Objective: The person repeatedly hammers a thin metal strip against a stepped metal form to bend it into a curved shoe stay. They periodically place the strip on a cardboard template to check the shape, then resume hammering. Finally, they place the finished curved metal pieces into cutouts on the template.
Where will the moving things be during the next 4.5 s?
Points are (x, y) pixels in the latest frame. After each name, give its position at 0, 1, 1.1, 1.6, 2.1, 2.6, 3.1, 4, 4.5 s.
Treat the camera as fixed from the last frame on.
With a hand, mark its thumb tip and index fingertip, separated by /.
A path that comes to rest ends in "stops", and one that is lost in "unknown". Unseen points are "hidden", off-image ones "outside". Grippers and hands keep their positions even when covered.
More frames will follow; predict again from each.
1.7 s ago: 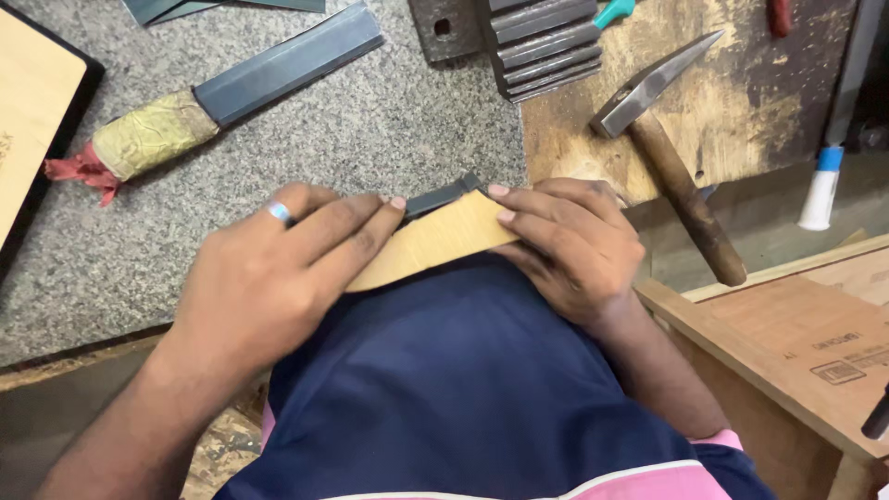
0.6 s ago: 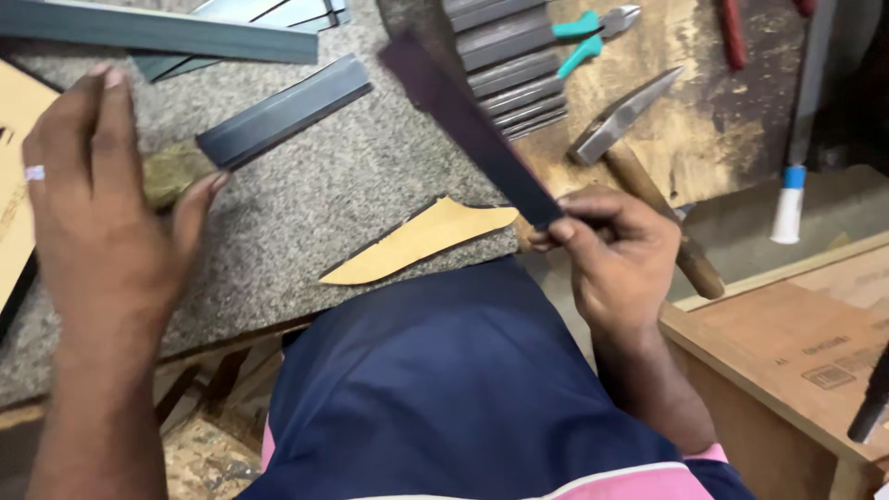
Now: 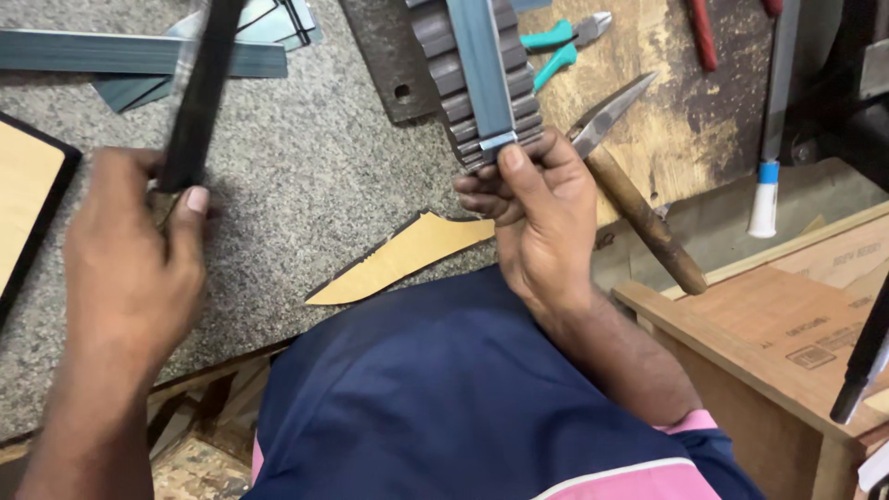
thin blue metal strip with bent end: (479, 58) (457, 51) (457, 51) (457, 51) (457, 51) (457, 51) (457, 51) (404, 125) (389, 220)
wooden-handled hammer: (625, 194) (623, 190) (623, 190) (793, 178) (649, 203) (723, 183) (731, 213) (632, 210) (632, 214)
steel blade tool with cloth-wrapped handle: (182, 164) (429, 169) (434, 169) (450, 161) (400, 184) (457, 153) (415, 175) (207, 170) (207, 170)
left hand: (195, 191)/(160, 177) (331, 227)/(405, 151) (334, 229)/(404, 158) (347, 222)/(425, 134) (363, 220)/(438, 126) (351, 217)/(428, 115) (333, 225)/(397, 139) (339, 101)/(387, 84) (363, 242)/(383, 197)
right hand: (520, 152)/(520, 156) (643, 197)/(652, 181) (631, 202)/(652, 177) (730, 218)/(789, 168) (668, 249)/(695, 206) (692, 242)/(754, 184) (690, 279)/(746, 204) (608, 241)/(614, 222) (452, 251)/(459, 213)

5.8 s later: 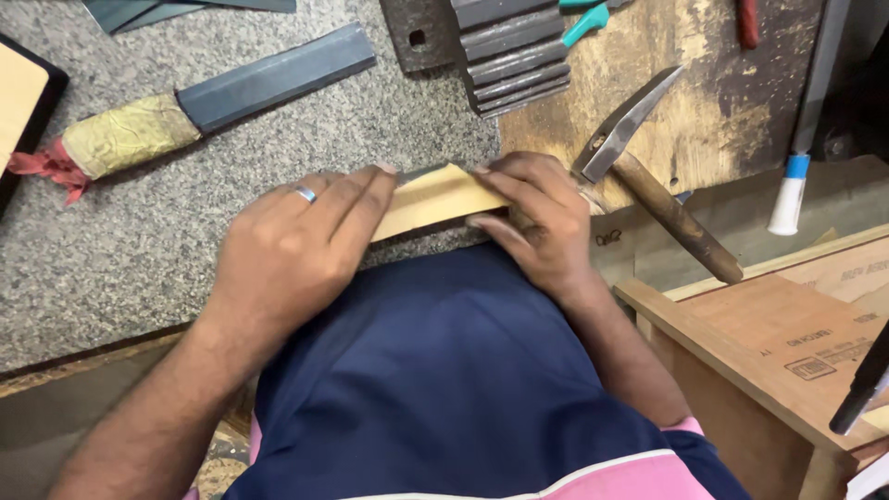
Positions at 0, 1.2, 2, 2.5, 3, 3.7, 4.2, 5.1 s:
thin blue metal strip with bent end: (403, 176) (508, 18) (503, 19) outside outside outside outside (558, 163)
wooden-handled hammer: (650, 193) (650, 193) (650, 193) (643, 195) (687, 178) (642, 230) (591, 147) (591, 147)
steel blade tool with cloth-wrapped handle: (201, 107) (249, 122) (458, 131) (472, 136) (422, 148) (243, 105) (283, 90) (257, 134)
left hand: (367, 213)/(386, 175) (260, 153)/(248, 125) (357, 190)/(429, 105) (355, 194)/(441, 105) (364, 190)/(458, 99) (240, 135)/(239, 86) (285, 106)/(269, 56) (264, 153)/(241, 96)
right hand: (474, 219)/(483, 171) (523, 133)/(532, 126) (541, 140)/(544, 122) (630, 212)/(650, 163) (690, 235)/(706, 171) (623, 259)/(653, 207) (605, 147)/(579, 101) (498, 191)/(536, 192)

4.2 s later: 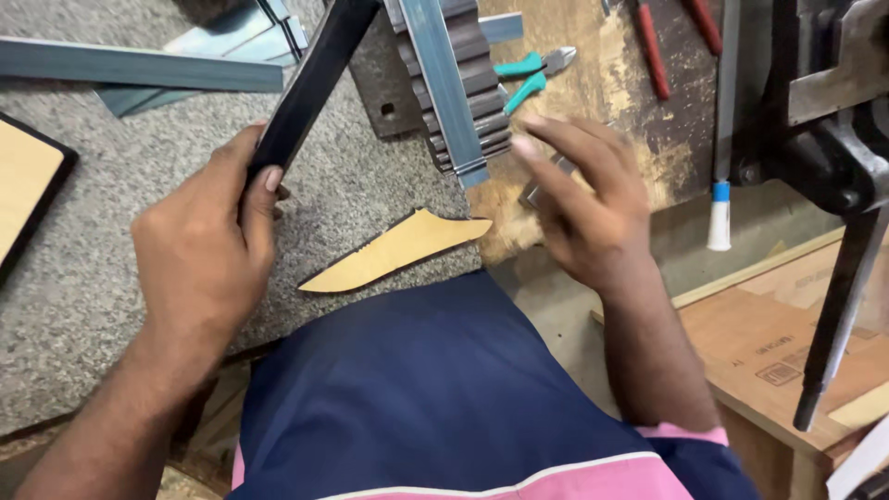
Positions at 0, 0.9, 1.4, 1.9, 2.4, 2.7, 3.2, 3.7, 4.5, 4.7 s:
thin blue metal strip with bent end: (444, 86) (512, 203) (508, 243) (485, 237) (483, 234) (483, 234) (483, 234) (483, 234) (576, 262) (469, 77)
wooden-handled hammer: (542, 187) (542, 187) (542, 187) (542, 187) (542, 187) (591, 223) (632, 190) (636, 223) (591, 243) (591, 243)
steel blade tool with cloth-wrapped handle: (272, 156) (249, 194) (286, 196) (408, 178) (443, 179) (397, 200) (404, 198) (449, 180) (262, 163) (222, 169)
left hand: (274, 169)/(260, 129) (256, 209)/(235, 162) (296, 218)/(282, 160) (379, 209)/(406, 148) (338, 235)/(418, 159) (350, 242)/(426, 163) (359, 239)/(438, 157) (350, 241)/(434, 153) (298, 174)/(244, 87) (245, 174)/(179, 104)
right hand: (554, 187)/(527, 152) (466, 229)/(500, 228) (513, 208)/(521, 191) (491, 207)/(501, 189) (558, 209)/(579, 168) (583, 239)/(599, 197) (648, 234)/(665, 186) (616, 255)/(646, 195) (512, 179)/(532, 166) (508, 163)/(518, 121)

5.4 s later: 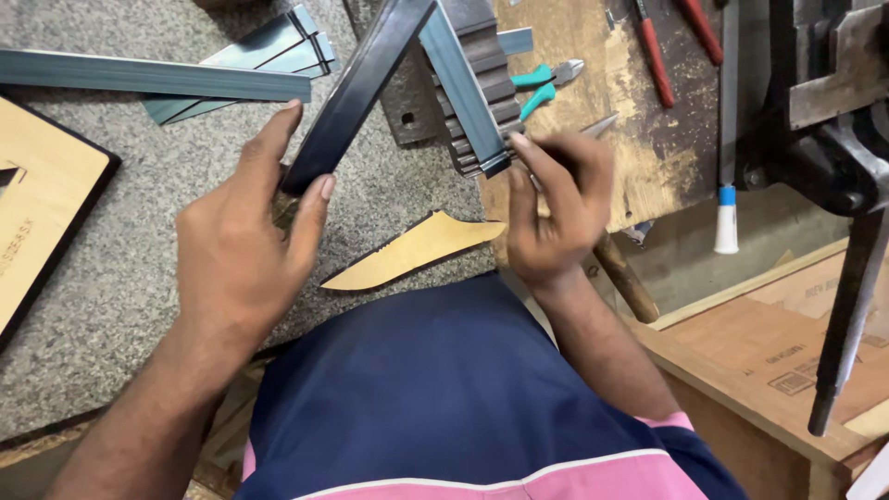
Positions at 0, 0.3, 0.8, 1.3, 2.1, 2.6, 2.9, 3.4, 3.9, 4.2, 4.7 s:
thin blue metal strip with bent end: (461, 86) (461, 79) (454, 83) (462, 71) (462, 71) (462, 71) (462, 71) (462, 71) (462, 71) (458, 66) (332, 206)
wooden-handled hammer: (603, 247) (603, 247) (603, 247) (603, 247) (600, 220) (602, 219) (801, 210) (602, 215) (600, 257) (610, 229) (607, 231)
steel blade tool with cloth-wrapped handle: (308, 169) (323, 160) (353, 105) (424, 95) (461, 168) (417, 188) (466, 166) (465, 168) (286, 181) (230, 189) (230, 189)
left hand: (327, 184)/(290, 111) (343, 170)/(311, 98) (373, 110)/(355, 85) (407, 125)/(398, 95) (370, 223)/(437, 152) (377, 229)/(449, 147) (382, 230)/(451, 143) (374, 224)/(447, 143) (262, 202)/(274, 167) (439, 122)/(497, 95) (335, 231)/(375, 190)
right hand: (515, 161)/(522, 136) (493, 176)/(488, 149) (483, 163)/(482, 144) (514, 184)/(519, 159) (598, 255)/(620, 210) (637, 283)/(655, 235) (686, 273)/(719, 235) (630, 293)/(651, 241) (597, 293)/(615, 262) (619, 244)/(630, 219) (588, 251)/(593, 236)

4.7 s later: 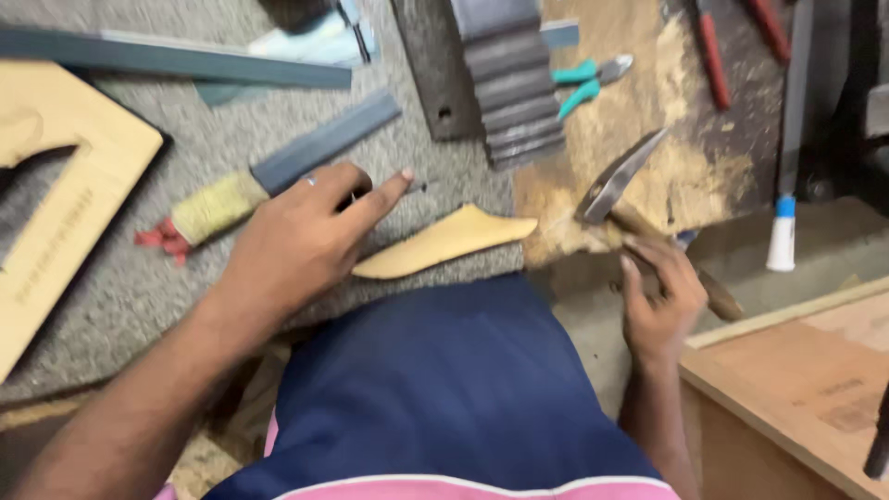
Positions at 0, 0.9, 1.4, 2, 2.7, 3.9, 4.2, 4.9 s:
thin blue metal strip with bent end: (364, 193) (429, 222) (455, 241) (479, 281) (480, 267) (516, 92) stops
tan curved cardboard template: (447, 240) (452, 251) (472, 273) (500, 307) (458, 222) stops
steel blade tool with cloth-wrapped handle: (271, 172) (271, 172) (271, 172) (271, 172) (271, 172) (287, 160) (424, 180) (486, 176)
left hand: (366, 219)/(407, 180) (416, 233)/(421, 213) (415, 279)/(437, 246) (415, 350)/(445, 289) (437, 294)/(461, 262) (288, 179)/(264, 171) (417, 201)/(422, 158) (396, 232)/(466, 165)
right hand: (624, 258)/(630, 242) (467, 260)/(479, 228) (479, 277)/(505, 250) (506, 336)/(541, 303) (505, 265)/(517, 249) (524, 175)/(524, 179) (522, 175)/(525, 179) (519, 183)/(525, 188)

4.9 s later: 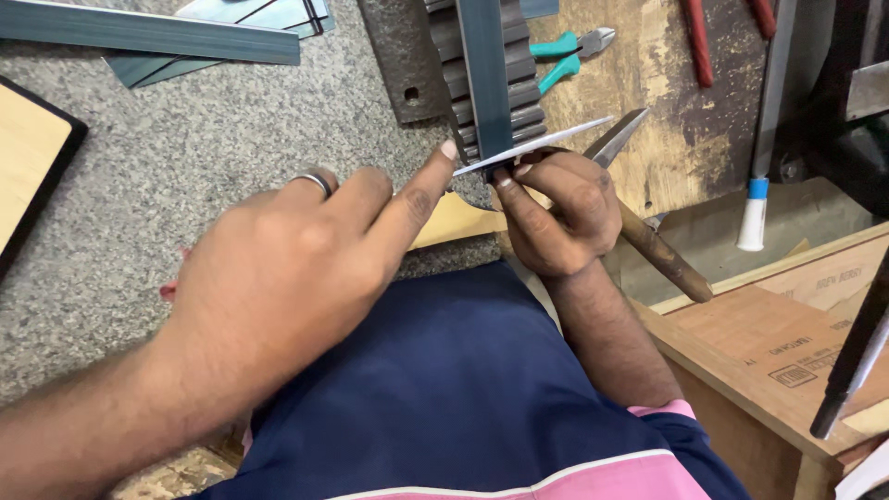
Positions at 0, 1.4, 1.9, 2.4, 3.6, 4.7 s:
thin blue metal strip with bent end: (486, 81) (451, 55) (451, 55) (451, 55) hidden (483, 258)
tan curved cardboard template: (442, 222) (442, 222) (442, 222) (442, 222) (442, 222) (489, 285)
wooden-handled hammer: (633, 228) (747, 228) (633, 225) (673, 244) (622, 195) (622, 195)
steel blade tool with cloth-wrapped handle: (458, 171) (414, 191) (420, 187) (417, 186) (212, 153) (212, 153)
left hand: (361, 233)/(436, 158) (373, 225)/(452, 149) (395, 219)/(459, 147) (360, 214)/(406, 155) (393, 220)/(413, 186) (397, 323)/(437, 256)
right hand: (494, 171)/(501, 178) (723, 250)/(780, 209) (649, 278)/(667, 228) (661, 287)/(702, 226) (504, 241)/(524, 203) (504, 299)/(521, 249)

